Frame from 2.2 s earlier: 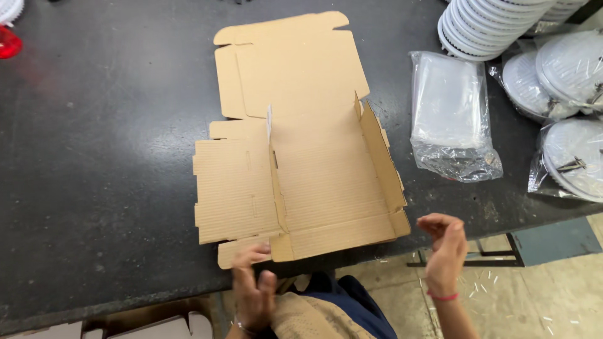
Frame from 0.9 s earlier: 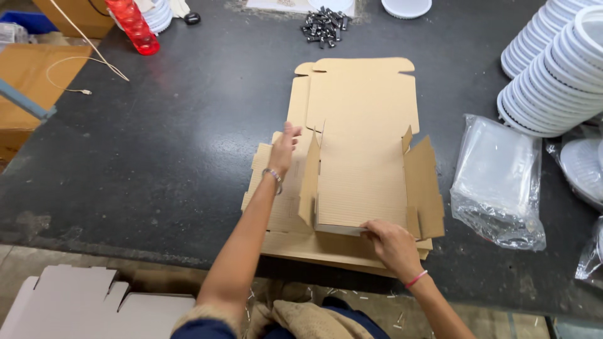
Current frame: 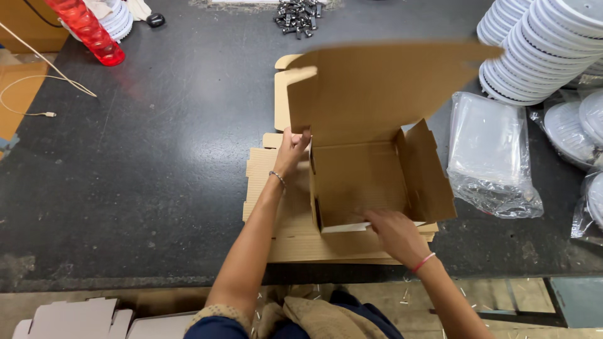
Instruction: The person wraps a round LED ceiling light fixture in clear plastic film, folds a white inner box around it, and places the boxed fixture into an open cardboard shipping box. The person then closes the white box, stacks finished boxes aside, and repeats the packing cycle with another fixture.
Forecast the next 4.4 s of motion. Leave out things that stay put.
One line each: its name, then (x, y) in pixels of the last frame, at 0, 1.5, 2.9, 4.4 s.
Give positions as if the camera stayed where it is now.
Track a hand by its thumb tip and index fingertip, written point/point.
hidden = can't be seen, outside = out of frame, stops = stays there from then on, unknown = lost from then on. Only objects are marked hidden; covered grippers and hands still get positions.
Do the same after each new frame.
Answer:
white folding cardboard box: (360, 169) (371, 161) (363, 164) (356, 162)
left hand: (313, 125)/(304, 121) (367, 209)/(354, 186) (339, 205)/(333, 206) (358, 214)/(347, 209)
right hand: (370, 228)/(359, 214) (377, 215)/(377, 208) (410, 212)/(403, 198) (372, 212)/(373, 200)

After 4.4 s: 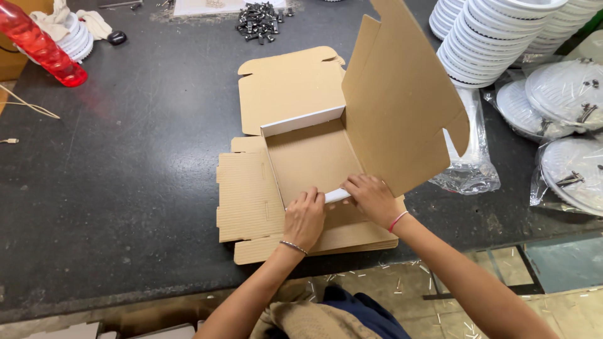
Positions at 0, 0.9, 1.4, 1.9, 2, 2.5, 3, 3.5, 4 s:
white folding cardboard box: (325, 155) (330, 163) (330, 164) (333, 166) (332, 167) (328, 157) (333, 156) (333, 159) (333, 184)
plastic-wrapped round LED light: (575, 175) (575, 175) (572, 175) (348, 155) (332, 158) (329, 176) (329, 179) (329, 179) hidden
left hand: (331, 204)/(320, 201) (356, 224)/(348, 195) (339, 220)/(333, 205) (288, 188)/(274, 167) (284, 192)/(279, 174) (290, 194)/(275, 177) (273, 87)/(265, 77) (291, 143)/(288, 109) (295, 243)/(293, 193)
right hand: (345, 201)/(345, 190) (528, 164)/(561, 148) (549, 177)/(568, 165) (375, 175)/(377, 152) (346, 183)/(339, 163) (345, 215)/(328, 193) (394, 92)/(407, 85) (397, 135)/(397, 111) (379, 233)/(378, 185)

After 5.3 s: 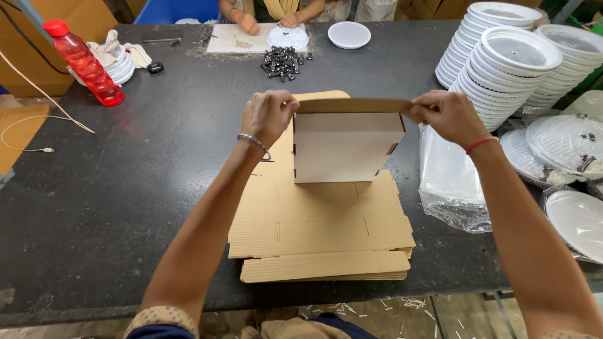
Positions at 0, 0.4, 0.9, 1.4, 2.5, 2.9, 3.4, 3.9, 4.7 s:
white folding cardboard box: (347, 141) (346, 142) (348, 141) (345, 138) (346, 144) (349, 153) (357, 217) (297, 231) (173, 256)
left hand: (294, 105)/(293, 106) (299, 98)/(294, 102) (301, 97)/(296, 101) (305, 135)/(299, 122) (279, 170)/(298, 120) (276, 201)/(302, 155) (258, 338)/(248, 306) (237, 224)/(246, 223) (154, 260)/(160, 261)
right hand: (414, 111)/(411, 103) (410, 108)/(409, 105) (413, 112)/(413, 94) (397, 138)/(402, 122) (377, 173)/(383, 175) (422, 169)/(391, 185) (407, 218)/(394, 221) (364, 226)/(354, 209) (245, 239)/(244, 220)

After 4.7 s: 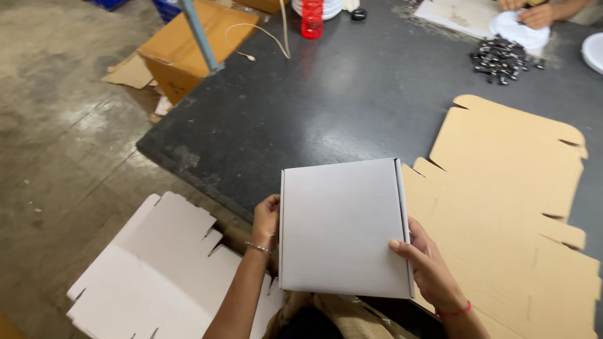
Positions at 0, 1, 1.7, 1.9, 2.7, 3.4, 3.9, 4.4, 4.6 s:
white folding cardboard box: (344, 228) (238, 129) (272, 147) stops
white folding cardboard box: (495, 221) (495, 221) (477, 237) (464, 242) (487, 240) (472, 232) (491, 241) (479, 230) (478, 237)
left hand: (288, 198)/(290, 200) (274, 168)/(273, 134) (304, 179)/(295, 153) (364, 228)/(350, 207) (380, 235)/(378, 226) (382, 252)/(378, 243) (464, 311)/(452, 263) (459, 262)/(446, 241) (455, 175)/(429, 169)
right hand: (394, 242)/(391, 217) (421, 243)/(406, 235) outside outside outside outside/(559, 327) (521, 334)/(540, 311) (519, 286)/(498, 270) (566, 237)/(541, 241)

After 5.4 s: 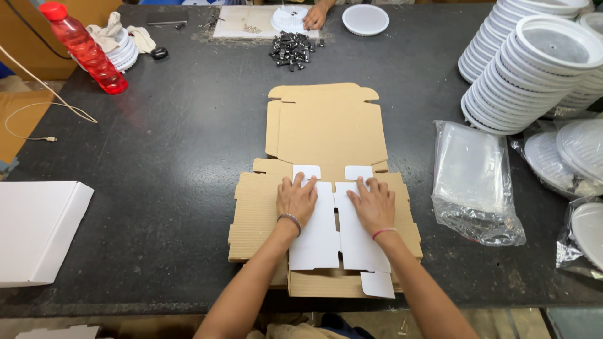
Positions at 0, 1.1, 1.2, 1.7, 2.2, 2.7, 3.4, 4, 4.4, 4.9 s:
white folding cardboard box: (334, 202) (333, 202) (333, 202) (324, 200) (325, 203) (332, 200) (335, 194) (335, 188) (337, 193) (334, 195)
left hand: (315, 189)/(315, 176) (231, 187)/(243, 194) (231, 238)/(240, 241) (325, 296)/(320, 269) (351, 299)/(363, 272) (356, 297)/(360, 269) (292, 220)/(287, 196) (281, 123)/(307, 133) (278, 141)/(302, 155) (288, 154)/(277, 139)
right hand: (349, 194)/(359, 180) (454, 194)/(428, 197) (467, 233)/(435, 237) (363, 298)/(368, 280) (376, 276)/(372, 266) (407, 239)/(419, 227) (351, 254)/(342, 246) (348, 248)/(345, 244) (346, 250)/(344, 245) (342, 250)/(326, 236)

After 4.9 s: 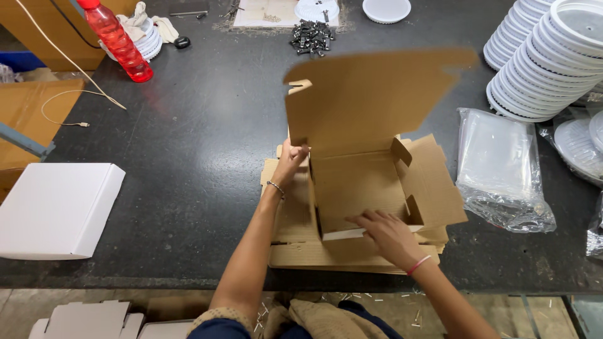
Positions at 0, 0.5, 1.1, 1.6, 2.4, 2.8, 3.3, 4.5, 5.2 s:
white folding cardboard box: (358, 179) (365, 177) (362, 171) (381, 171) (383, 170) (366, 180) (381, 170) (377, 169) (361, 174)
left hand: (314, 138)/(301, 124) (334, 158)/(306, 149) (312, 162)/(300, 153) (369, 219)/(360, 194) (332, 183)/(337, 182) (357, 237)/(363, 220) (346, 203)/(352, 189) (380, 216)/(372, 210) (415, 239)/(396, 204)
right hand: (366, 233)/(349, 218) (357, 239)/(353, 229) (331, 226)/(344, 205) (396, 225)/(388, 214) (356, 230)/(368, 219) (468, 233)/(441, 208) (435, 233)/(423, 203) (396, 221)/(396, 201) (438, 199)/(454, 185)

